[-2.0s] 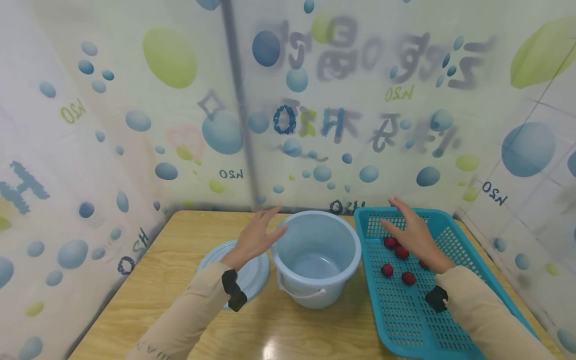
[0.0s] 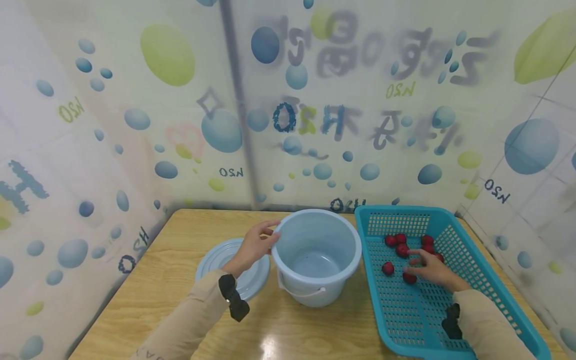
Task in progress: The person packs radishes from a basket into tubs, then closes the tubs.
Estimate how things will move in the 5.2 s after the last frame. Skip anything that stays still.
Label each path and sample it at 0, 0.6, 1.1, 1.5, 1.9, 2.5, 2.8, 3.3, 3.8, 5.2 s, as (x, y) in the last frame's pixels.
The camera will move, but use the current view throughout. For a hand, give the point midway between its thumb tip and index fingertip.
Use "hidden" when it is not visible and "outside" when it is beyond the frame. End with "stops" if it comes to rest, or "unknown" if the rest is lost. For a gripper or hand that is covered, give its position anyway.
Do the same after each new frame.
small red radish: (409, 277) (409, 275) (408, 272) (412, 264) (407, 243) (366, 216) (336, 220) (314, 226) (305, 235) (303, 256)
right hand: (402, 262) (404, 274) (403, 273) (407, 265) (400, 244) (358, 217) (329, 220) (308, 226) (298, 237) (296, 256)

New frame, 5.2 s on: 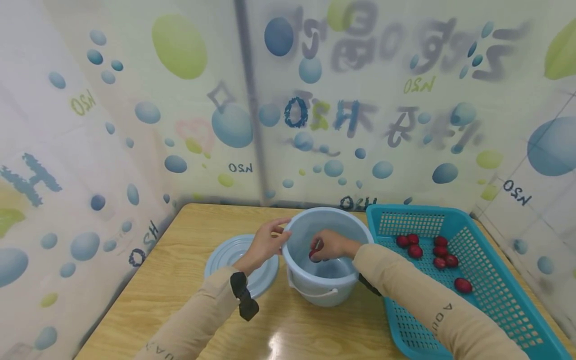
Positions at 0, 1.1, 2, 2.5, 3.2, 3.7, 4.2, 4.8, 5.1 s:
small red radish: (314, 255) (308, 271) stops
small red radish: (400, 270) (400, 270) (400, 270) (399, 269) (400, 267) (402, 260) (401, 240) (373, 220) (351, 223)
right hand: (307, 255) (350, 215) (393, 250) (391, 262) (394, 267) (395, 259) (393, 239) (365, 219) (344, 223)

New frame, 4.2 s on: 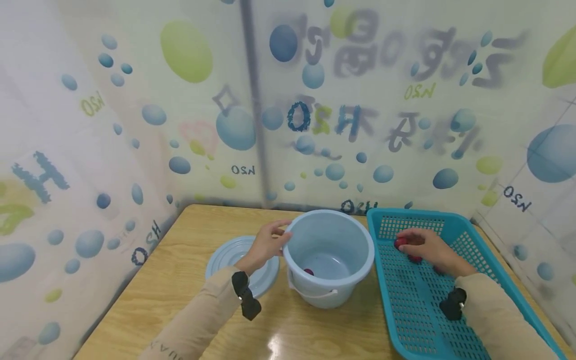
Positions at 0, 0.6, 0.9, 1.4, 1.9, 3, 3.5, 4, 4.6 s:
small red radish: (400, 243) (373, 222) (351, 225) (324, 235) (314, 241) (314, 254) (315, 259) (345, 266) (345, 266)
right hand: (393, 242) (365, 221) (345, 225) (316, 235) (307, 241) (306, 255) (309, 253) (312, 236) (374, 223)

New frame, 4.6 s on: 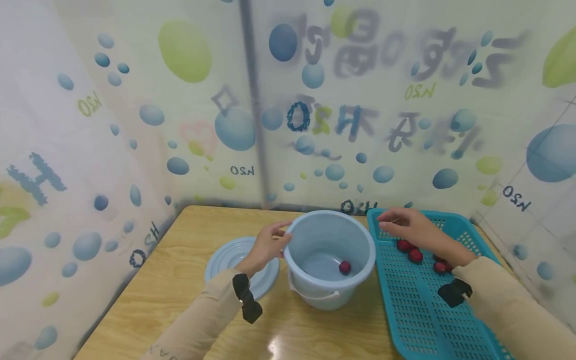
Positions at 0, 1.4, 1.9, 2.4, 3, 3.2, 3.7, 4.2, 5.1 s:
right hand: (375, 223) (448, 272) (449, 274) unknown

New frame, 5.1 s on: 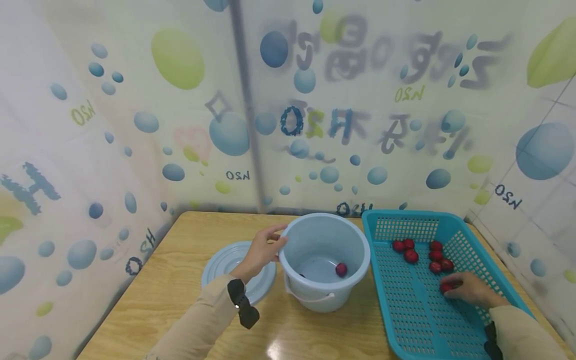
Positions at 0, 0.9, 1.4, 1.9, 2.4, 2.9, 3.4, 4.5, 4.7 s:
oval red radish: (448, 287) (430, 255) (393, 230) (338, 233) (318, 235) (313, 241) (311, 248) (333, 276) (333, 276)
right hand: (439, 290) (420, 254) (386, 230) (330, 234) (311, 237) (305, 243) (302, 251) (317, 231) (341, 221)

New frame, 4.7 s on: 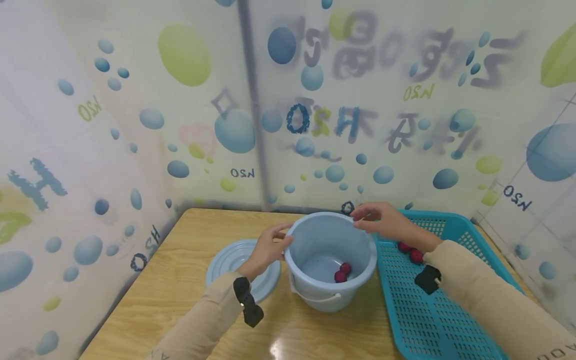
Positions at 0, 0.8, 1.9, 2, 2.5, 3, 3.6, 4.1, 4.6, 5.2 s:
round red radish: (417, 256) (417, 256) (416, 255) (416, 256) (423, 240) (401, 219) (333, 221) (312, 234) (308, 250) (307, 251)
right hand: (347, 221) (410, 242) (412, 255) (412, 256) (415, 239) (395, 217) (325, 220) (303, 234) (300, 249) (301, 251)

